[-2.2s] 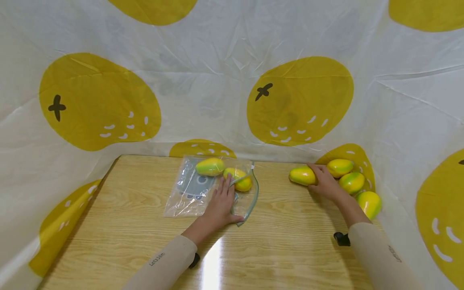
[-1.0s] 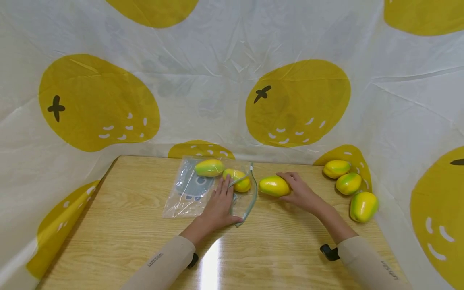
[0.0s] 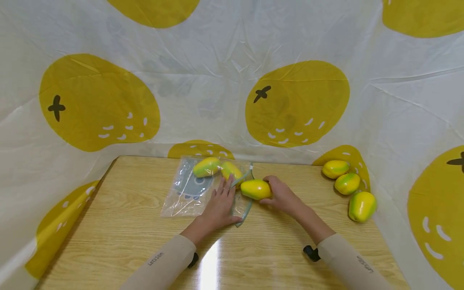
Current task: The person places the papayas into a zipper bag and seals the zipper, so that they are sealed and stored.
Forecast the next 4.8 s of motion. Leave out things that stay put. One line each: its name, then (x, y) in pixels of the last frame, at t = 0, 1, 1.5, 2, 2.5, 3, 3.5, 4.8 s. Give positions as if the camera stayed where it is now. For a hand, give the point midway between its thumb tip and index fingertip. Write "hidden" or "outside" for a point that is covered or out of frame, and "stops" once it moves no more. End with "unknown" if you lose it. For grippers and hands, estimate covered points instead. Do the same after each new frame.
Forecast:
yellow-green papaya: (255, 189) (248, 190) (246, 189) (242, 187) (237, 183) stops
yellow-green papaya: (231, 172) (227, 170) (222, 169) (221, 169) (219, 169) stops
yellow-green papaya: (207, 167) (204, 168) (200, 169) stops
right hand: (267, 192) (255, 191) (252, 189) (253, 186) (252, 184) (255, 182) (270, 185) (323, 192)

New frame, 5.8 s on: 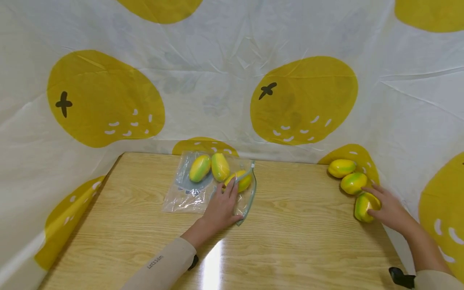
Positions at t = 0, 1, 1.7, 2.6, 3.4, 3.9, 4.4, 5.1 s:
yellow-green papaya: (239, 181) (239, 181) (239, 181) (239, 181) (234, 179) (233, 177) (231, 178) (227, 174)
yellow-green papaya: (367, 207) (344, 210) (302, 200) (264, 195) (248, 196) (246, 194) (246, 193) (241, 190)
yellow-green papaya: (220, 167) (220, 167) (220, 167) (220, 167) (216, 168) (214, 167) (214, 167) (208, 166)
yellow-green papaya: (200, 168) (200, 168) (200, 168) (200, 168) (197, 170) (195, 170) (195, 170) (188, 169)
right hand: (371, 201) (353, 211) (309, 199) (271, 195) (256, 197) (255, 196) (253, 194) (249, 190)

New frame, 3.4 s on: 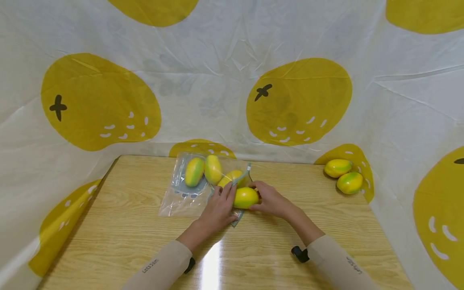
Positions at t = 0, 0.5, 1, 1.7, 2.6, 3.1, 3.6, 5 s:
yellow-green papaya: (231, 180) (230, 179) (228, 179) (224, 176) (220, 173) stops
yellow-green papaya: (245, 197) (243, 196) (243, 194) (238, 192) (233, 188) stops
yellow-green papaya: (213, 169) (211, 169) (211, 169) (205, 168) stops
yellow-green papaya: (194, 172) (192, 172) (192, 172) (185, 171) stops
right hand: (253, 198) (252, 197) (251, 195) (246, 191) (251, 188) (289, 191) (336, 179) (358, 183)

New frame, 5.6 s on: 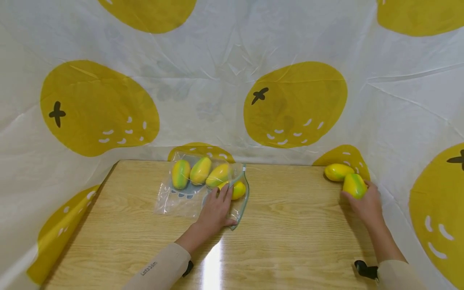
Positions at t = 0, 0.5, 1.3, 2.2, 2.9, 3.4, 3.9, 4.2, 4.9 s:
yellow-green papaya: (232, 190) (232, 190) (232, 190) (232, 190) (223, 193) (213, 193) (208, 192) (203, 193) (196, 194)
yellow-green papaya: (355, 187) (344, 182) (290, 177) (259, 185) (253, 191) (248, 192) (242, 191) (237, 191) (229, 192)
right hand: (363, 187) (353, 183) (298, 179) (269, 186) (262, 191) (255, 192) (253, 191) (253, 190) (247, 192)

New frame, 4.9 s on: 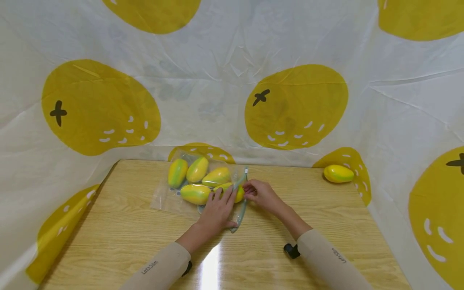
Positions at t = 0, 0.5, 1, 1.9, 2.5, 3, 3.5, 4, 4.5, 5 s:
yellow-green papaya: (339, 174) (339, 174) (339, 174) (338, 173) (333, 172) (332, 174) (331, 178) (327, 182) (318, 180) (300, 179)
right hand: (248, 193) (246, 194) (261, 191) (322, 172) (334, 171) (339, 175) (339, 178) (334, 182) (324, 181) (307, 180)

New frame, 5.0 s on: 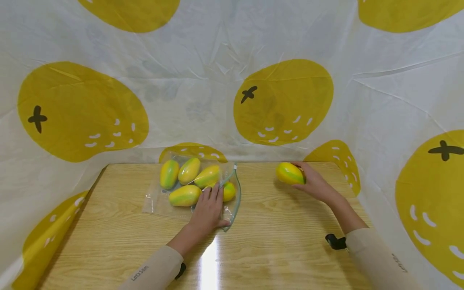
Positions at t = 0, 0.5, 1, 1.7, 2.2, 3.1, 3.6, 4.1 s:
yellow-green papaya: (185, 196) (185, 196) (185, 196) (185, 196) (180, 194) (173, 194) stops
yellow-green papaya: (223, 192) (223, 192) (223, 192) (219, 192) (213, 191) (205, 192) (202, 192) (199, 191)
yellow-green papaya: (291, 174) (269, 179) (253, 185) (246, 188) (241, 191) (236, 196) (235, 197) (231, 195)
right hand: (298, 175) (278, 180) (260, 186) (254, 188) (249, 190) (245, 194) (244, 193) (242, 190)

